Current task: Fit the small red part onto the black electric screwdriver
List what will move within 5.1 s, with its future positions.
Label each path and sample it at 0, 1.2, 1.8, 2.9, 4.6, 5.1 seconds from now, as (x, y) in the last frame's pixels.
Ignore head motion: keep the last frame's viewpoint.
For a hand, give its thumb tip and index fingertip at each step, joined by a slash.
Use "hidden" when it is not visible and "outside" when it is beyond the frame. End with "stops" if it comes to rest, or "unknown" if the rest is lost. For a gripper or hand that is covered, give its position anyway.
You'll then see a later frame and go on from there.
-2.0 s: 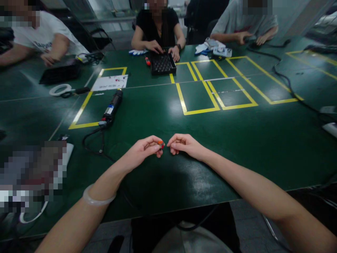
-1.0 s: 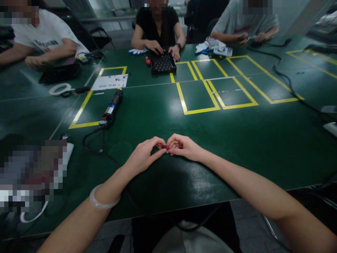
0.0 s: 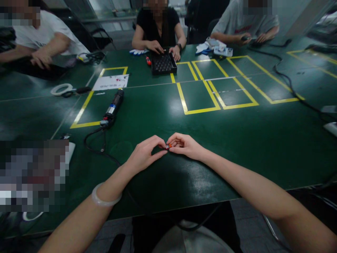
black electric screwdriver: (112, 109) (123, 113) (165, 123) (174, 128) (113, 109) (110, 110)
small red part: (168, 147) (173, 138) (172, 140) (165, 143) (108, 120) (108, 120)
left hand: (166, 151)/(165, 149) (134, 131)/(127, 139) (160, 152)/(153, 155) (166, 149)/(151, 150) (126, 122)/(117, 131) (110, 123)/(104, 121)
right hand: (169, 151)/(168, 144) (175, 141)/(172, 135) (175, 144)/(173, 140) (169, 147)/(165, 146) (175, 147)/(170, 146) (176, 145)/(172, 145)

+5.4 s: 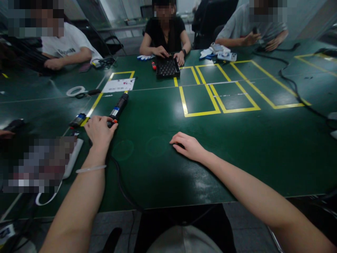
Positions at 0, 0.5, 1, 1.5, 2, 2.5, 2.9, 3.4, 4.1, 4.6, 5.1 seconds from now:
black electric screwdriver: (117, 110) (116, 109) (117, 109) (117, 109) (117, 109) (117, 109) (117, 109) (120, 111) (167, 122) (174, 127) (174, 127)
small red part: (114, 122) (112, 120) (135, 124) (162, 145) (165, 146) (167, 148) (169, 143) (174, 136) (172, 140) (168, 143) (165, 142)
left hand: (118, 124)/(111, 121) (114, 122)/(110, 120) (135, 123)/(137, 122) (164, 148)/(162, 146) (164, 149)/(164, 147) (166, 151)/(165, 150) (142, 133)/(139, 127) (125, 127)/(118, 134) (160, 148)/(153, 151) (159, 150)/(152, 152) (167, 148)/(154, 145)
right hand: (175, 146)/(171, 145) (173, 146)/(170, 146) (172, 145)/(169, 146) (166, 147)/(167, 145) (166, 150)/(166, 146) (167, 147)/(168, 147) (169, 144)/(170, 142) (175, 136)/(174, 134) (173, 143)/(172, 142) (169, 148)/(168, 147) (167, 143)/(166, 145)

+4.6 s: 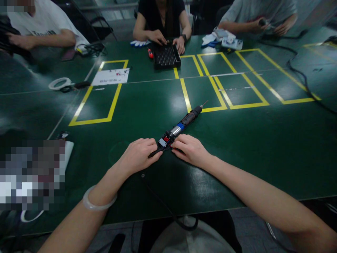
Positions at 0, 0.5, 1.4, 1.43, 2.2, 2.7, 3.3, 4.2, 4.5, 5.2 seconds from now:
black electric screwdriver: (180, 128) (179, 127) (140, 110) (136, 108) (110, 105) (109, 105) (109, 105) (109, 105) (109, 105) (113, 104)
small red part: (172, 144) (169, 144) (134, 123) (131, 122) (109, 117) (136, 118) (171, 149) (172, 148) (175, 143) (174, 144)
left hand: (162, 153)/(154, 154) (171, 150)/(156, 146) (136, 125)/(121, 130) (134, 124)/(119, 129) (113, 118)/(105, 118) (136, 118)/(137, 117) (173, 152)/(171, 149) (172, 151)/(171, 149) (138, 125)/(134, 120) (122, 123)/(115, 128)
right hand: (174, 150)/(172, 149) (171, 146)/(170, 146) (176, 150)/(173, 151) (176, 150)/(173, 151) (178, 143)/(175, 145) (177, 140)/(176, 141) (173, 152)/(174, 147) (174, 151)/(174, 144) (177, 147)/(177, 140) (175, 148)/(175, 142)

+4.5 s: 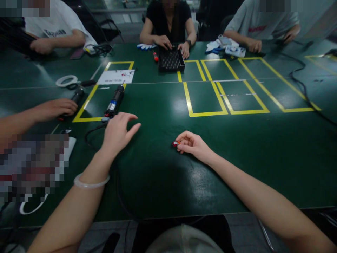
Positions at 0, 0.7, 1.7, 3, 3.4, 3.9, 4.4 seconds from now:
black electric screwdriver: (113, 105) (118, 103) (177, 124) (179, 123) (154, 110) (109, 103) (109, 104)
small red part: (175, 144) (174, 145) (177, 143) (166, 135) (144, 122) (103, 114) (107, 116)
left hand: (140, 125)/(136, 119) (124, 122)/(118, 126) (164, 150)/(159, 149) (165, 138)/(151, 139) (144, 125)/(131, 131) (107, 117)/(91, 124) (110, 119)/(102, 116)
right hand: (177, 148)/(178, 141) (175, 149)/(175, 143) (178, 147)/(178, 146) (177, 149)/(171, 145) (177, 150)/(173, 148) stops

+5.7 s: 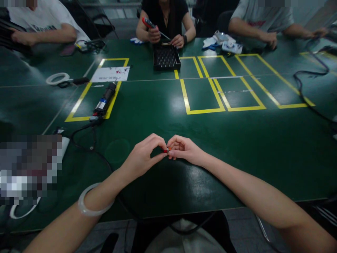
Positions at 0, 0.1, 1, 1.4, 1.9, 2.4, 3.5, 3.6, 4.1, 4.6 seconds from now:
black electric screwdriver: (104, 102) (104, 102) (107, 103) (122, 107) (166, 119) (177, 127) (169, 119) (162, 115) (113, 102) (105, 103)
small red part: (167, 150) (168, 150) (171, 144) (172, 142) (176, 140) (173, 144) (156, 130) (150, 127) (107, 113) (100, 115)
left hand: (167, 153)/(166, 151) (167, 153)/(166, 152) (108, 121)/(101, 129) (134, 125)/(127, 131) (163, 145)/(156, 147) (165, 154)/(157, 154) (156, 133)/(142, 131) (151, 129)/(137, 129) (111, 116)/(97, 123) (104, 118)/(96, 116)
right hand: (167, 155)/(168, 148) (168, 156)/(168, 149) (172, 146)/(175, 143) (173, 146)/(177, 142) (177, 143)/(178, 143) (174, 147)/(174, 147) (171, 152)/(161, 139) (173, 151)/(163, 138) stops

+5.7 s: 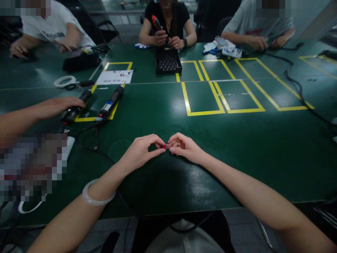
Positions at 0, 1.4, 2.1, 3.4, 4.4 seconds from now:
black electric screwdriver: (110, 105) (121, 106) (169, 121) (177, 125) (114, 104)
small red part: (165, 146) (170, 143) (175, 140) (164, 139) (107, 115)
left hand: (165, 150)/(165, 147) (131, 122)/(125, 126) (164, 146)/(157, 147) (164, 141)/(151, 143) (111, 117)/(97, 123)
right hand: (169, 151)/(169, 144) (171, 147)/(174, 143) (176, 144)/(175, 143) (172, 151)/(162, 139) (175, 148)/(171, 148)

